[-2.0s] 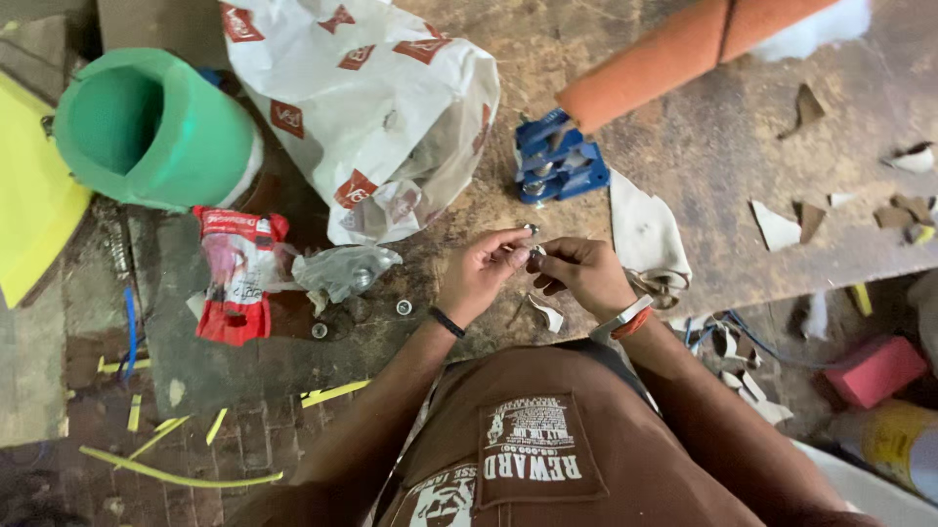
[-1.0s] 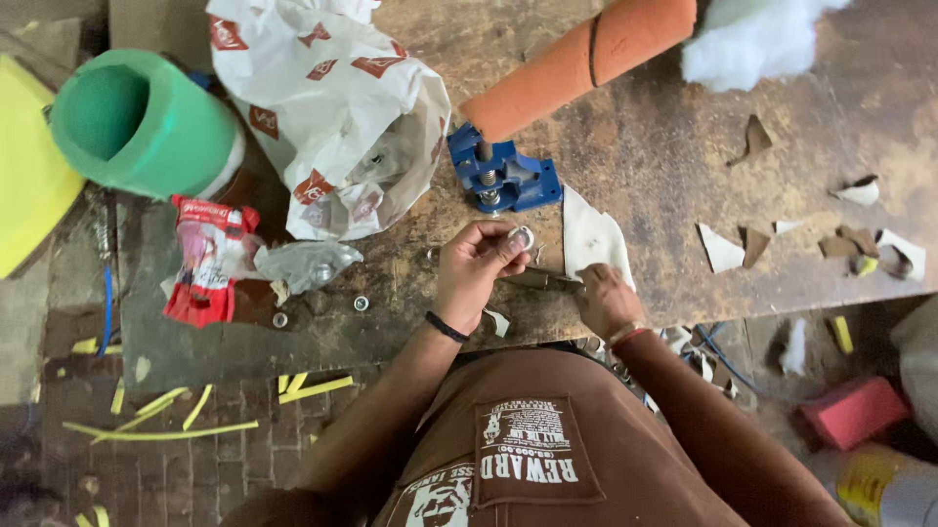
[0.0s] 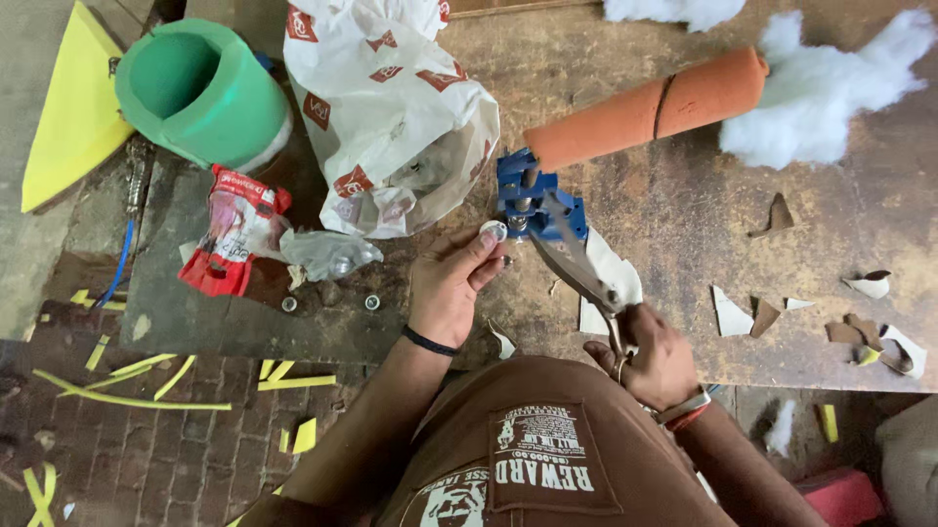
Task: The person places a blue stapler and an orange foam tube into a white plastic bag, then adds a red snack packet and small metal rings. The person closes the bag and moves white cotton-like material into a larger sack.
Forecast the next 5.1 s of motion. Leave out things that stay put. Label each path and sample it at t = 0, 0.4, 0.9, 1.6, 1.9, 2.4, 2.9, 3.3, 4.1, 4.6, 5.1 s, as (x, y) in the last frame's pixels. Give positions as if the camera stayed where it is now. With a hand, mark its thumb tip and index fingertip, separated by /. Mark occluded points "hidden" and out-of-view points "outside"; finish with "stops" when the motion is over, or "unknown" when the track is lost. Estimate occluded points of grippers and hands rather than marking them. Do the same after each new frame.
large metal scissors: (604, 296) (582, 264) (579, 265) (594, 250) (606, 260) (600, 267) (611, 273) (611, 267) (603, 286) (593, 278) (588, 272)
white fabric-covered button: (494, 231) hidden hidden (534, 232) hidden hidden hidden hidden (477, 223) (440, 259) hidden
left hand: (485, 241)/(488, 229) (512, 244)/(512, 241) (518, 249)/(523, 245) (517, 237)/(521, 222) (513, 231)/(518, 222) (532, 250)/(532, 243) (539, 259)/(542, 245) (541, 254)/(545, 245) (484, 242)/(491, 214) (457, 275)/(448, 254) (391, 302)/(381, 299)
right hand: (590, 339)/(620, 331) (560, 309)/(607, 290) (558, 314)/(603, 297) (578, 289)/(621, 303) (578, 305)/(628, 290) (570, 312)/(618, 300) (570, 317)/(623, 296) (582, 297)/(627, 303) (605, 323)/(630, 328) (615, 317)/(623, 295) (612, 314)/(625, 293)

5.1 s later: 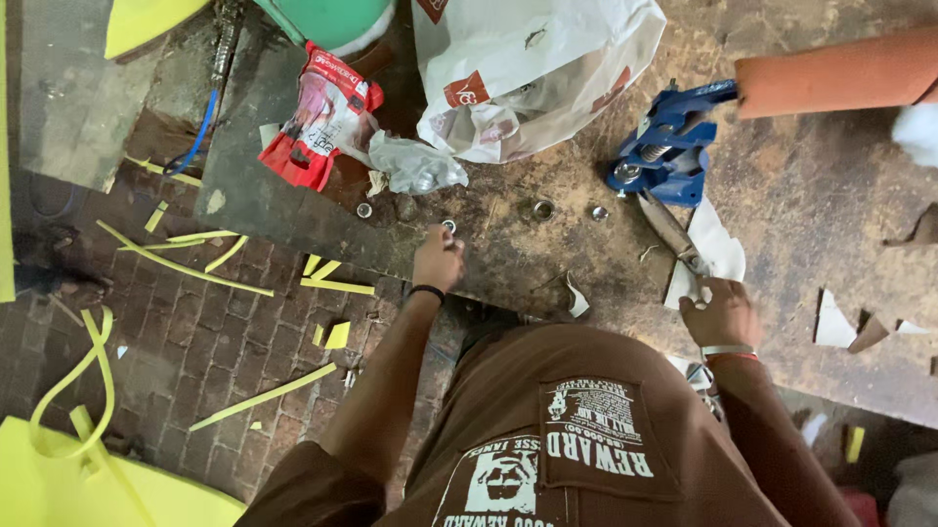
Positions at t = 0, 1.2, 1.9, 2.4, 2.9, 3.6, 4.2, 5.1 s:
large metal scissors: (689, 259) (815, 398) outside stops
blue hand press body: (663, 152) (663, 152) (663, 152) (644, 172) (673, 189) (668, 173) (686, 176) (688, 179)
press lever with orange foam tube: (835, 76) (835, 76) (835, 76) (835, 76) (855, 118) (857, 34) (790, 3) (789, 10)
curved white fabric scrap: (576, 299) (578, 335) (719, 369) stops
left hand: (459, 238)/(449, 233) (559, 318)/(566, 316) (567, 183)/(562, 170) (617, 145)/(597, 127) (637, 167)/(636, 150) (667, 179)/(640, 137) (656, 180)/(653, 177) (639, 161)/(634, 211)
right hand: (685, 301)/(705, 282) (724, 383)/(720, 400) (743, 255)/(751, 245) (618, 160)/(624, 130) (662, 131)/(642, 121) (663, 177)/(672, 143) (710, 185)/(694, 193) (699, 196)/(694, 191)

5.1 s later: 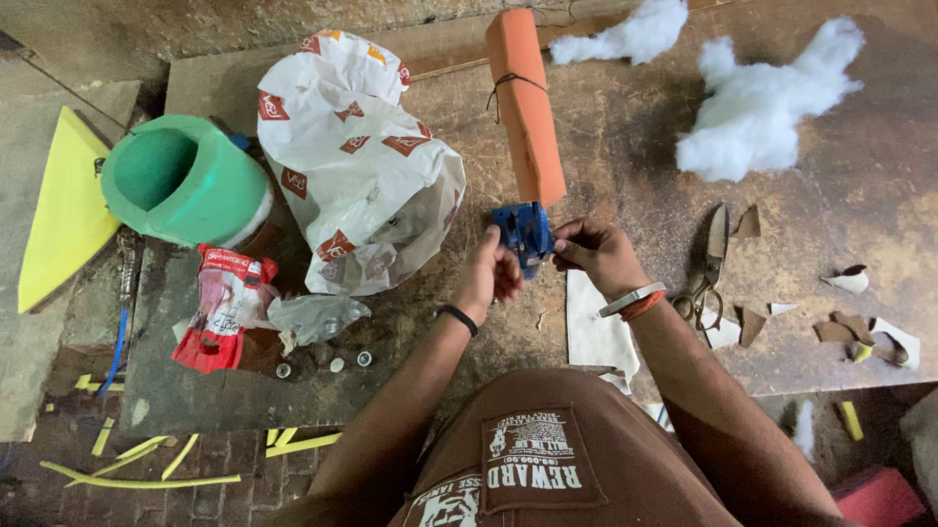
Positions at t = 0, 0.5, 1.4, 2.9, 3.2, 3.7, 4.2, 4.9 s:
blue hand press body: (522, 237) (518, 231) (471, 218) (468, 226) (481, 227) (491, 231) (505, 236) (515, 240)
press lever with orange foam tube: (525, 110) (518, 104) (455, 119) (445, 87) (466, 85) (478, 95) (496, 101) (533, 178)
left hand: (500, 232)/(516, 272) (479, 232)/(508, 267) (466, 200)/(473, 212) (458, 192)/(463, 205) (457, 211)/(466, 221) (473, 223)/(472, 223) (476, 226)/(483, 238) (449, 340)/(451, 339)
right hand: (559, 242)/(555, 240) (556, 237)/(551, 233) (513, 199)/(510, 195) (501, 199)/(497, 196) (512, 216)/(506, 211) (523, 224)/(517, 221) (532, 237)/(534, 230) (584, 322)/(583, 307)

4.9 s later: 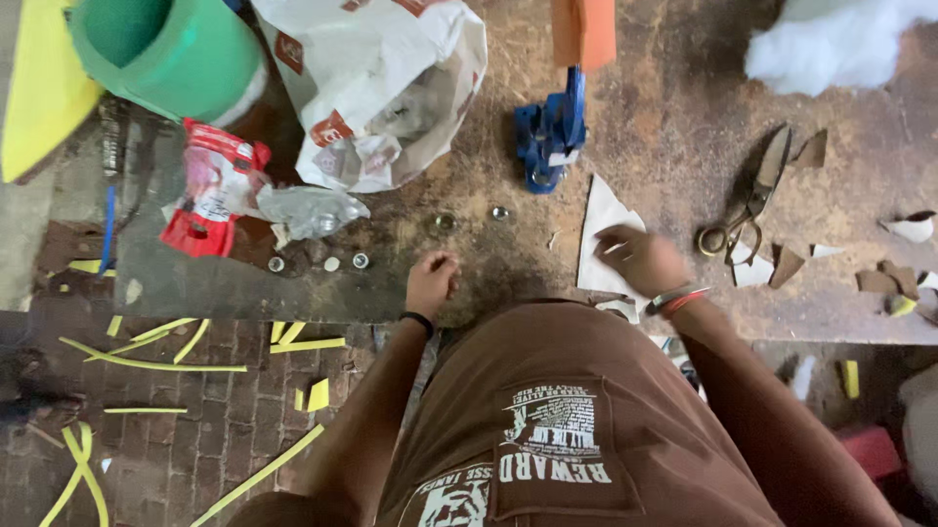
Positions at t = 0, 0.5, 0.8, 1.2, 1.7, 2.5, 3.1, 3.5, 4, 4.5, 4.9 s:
press lever with orange foam tube: (583, 29) (583, 29) (583, 29) (583, 29) (583, 29) outside outside (418, 59) (437, 189) (504, 201) (527, 221)
thin metal pins: (616, 246) (602, 283) (595, 302) (591, 257) (586, 195) (560, 132) (601, 152) (569, 148) (555, 165) (580, 128) (519, 151)
left hand: (452, 257)/(455, 257) (485, 284)/(486, 282) (474, 300)/(473, 297) (469, 315)/(468, 312) (511, 172)/(506, 146) outside (487, 37)/(497, 7) (412, 111)/(438, 92) (428, 198)/(453, 179) (487, 208)/(542, 195) (545, 236)/(535, 204)
right hand: (600, 252)/(601, 236) (578, 301)/(573, 281) (584, 299)/(583, 286) (572, 329)/(570, 314) (590, 203)/(587, 198) (558, 138)/(557, 140) (629, 155)/(617, 160) (622, 133)/(608, 145) (602, 135)/(577, 157) (641, 72)/(604, 98) (547, 79)/(527, 114)

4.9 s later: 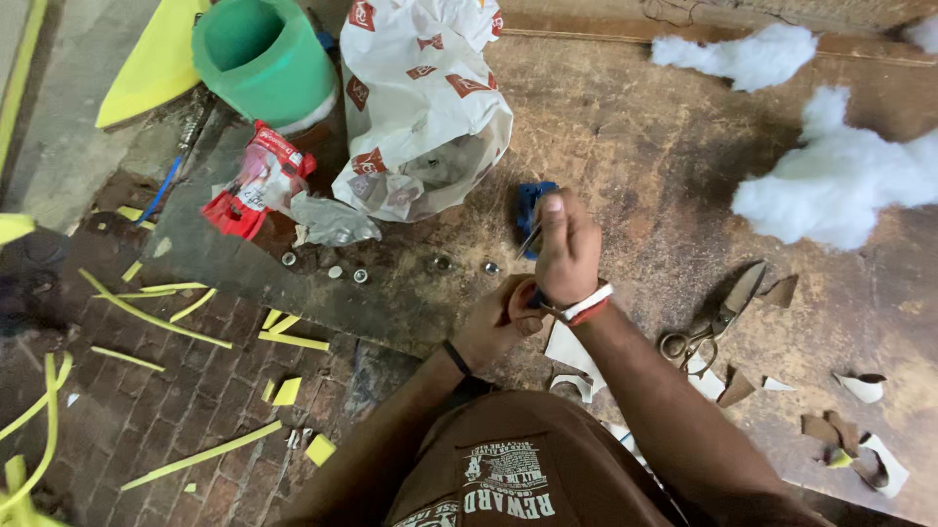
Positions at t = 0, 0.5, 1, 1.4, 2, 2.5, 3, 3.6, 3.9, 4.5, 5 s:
press lever with orange foam tube: (523, 300) (523, 328) (512, 327) (505, 329) (510, 327) stops
thin metal pins: (531, 240) (602, 237) (554, 231) (544, 233) (550, 233) (554, 234) (553, 233) (552, 234) (557, 236) stops
left hand: (538, 316)/(538, 285) (543, 278)/(544, 268) (530, 270)/(527, 268) (526, 274)/(520, 270) (530, 275)/(526, 272) (535, 277)/(532, 270) (536, 277)/(531, 270) (525, 272)/(531, 272) (528, 273)/(532, 275) (529, 279)/(533, 276) (523, 282)/(531, 278)
right hand: (567, 191)/(546, 212) (638, 232)/(619, 242) (576, 223)/(562, 228) (560, 228)/(553, 227) (559, 232)/(559, 228) (565, 235)/(562, 229) (564, 235)/(562, 230) (562, 231)/(563, 235) (564, 246)/(562, 235) (561, 238)/(562, 254) (563, 245)/(563, 240)

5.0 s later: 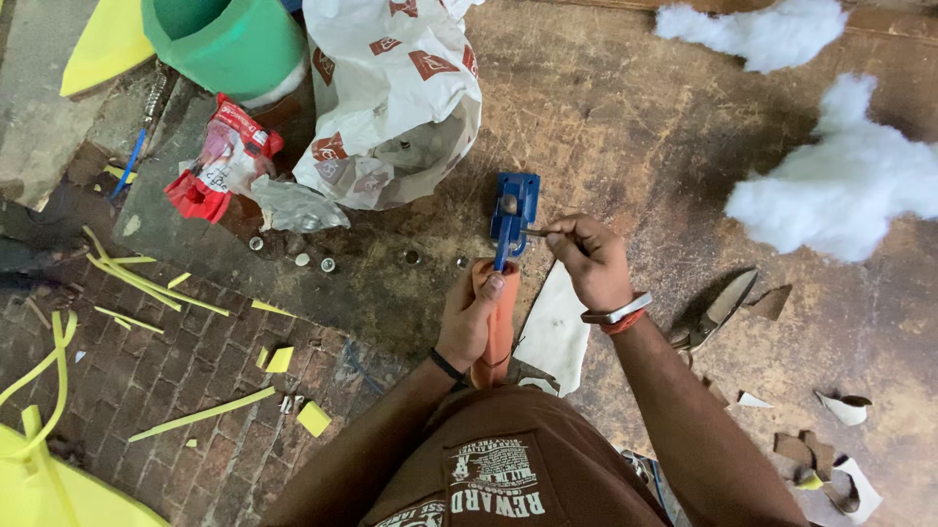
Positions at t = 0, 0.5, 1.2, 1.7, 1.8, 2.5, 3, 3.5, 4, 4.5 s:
blue hand press body: (514, 209) (514, 209) (514, 209) (514, 209) (514, 209) (539, 227) (536, 225) (533, 228) (530, 225) (533, 219)
press lever with orange foam tube: (494, 321) (491, 328) (500, 303) (516, 304) (520, 307) (543, 320) (545, 318) (539, 317) (535, 313) (530, 309)
thin metal pins: (538, 233) (537, 234) (536, 232) (558, 280) (556, 281) hidden hidden hidden hidden hidden
left hand: (498, 278)/(510, 271) (494, 283)/(507, 275) (515, 275)/(510, 263) (524, 285)/(512, 250) (533, 312)/(532, 277) (546, 252)/(536, 241) (545, 264)/(543, 267) (504, 241)/(519, 256) (494, 240)/(513, 253) (497, 257)/(510, 244)
right hand: (547, 237)/(547, 231) (541, 244)/(538, 229) (540, 239)/(545, 242) (577, 283)/(560, 265) (565, 298)/(552, 265) (576, 297)/(597, 269) (576, 279)/(593, 250) (573, 269)/(584, 248) (572, 264)/(581, 244) (516, 257)/(587, 207)

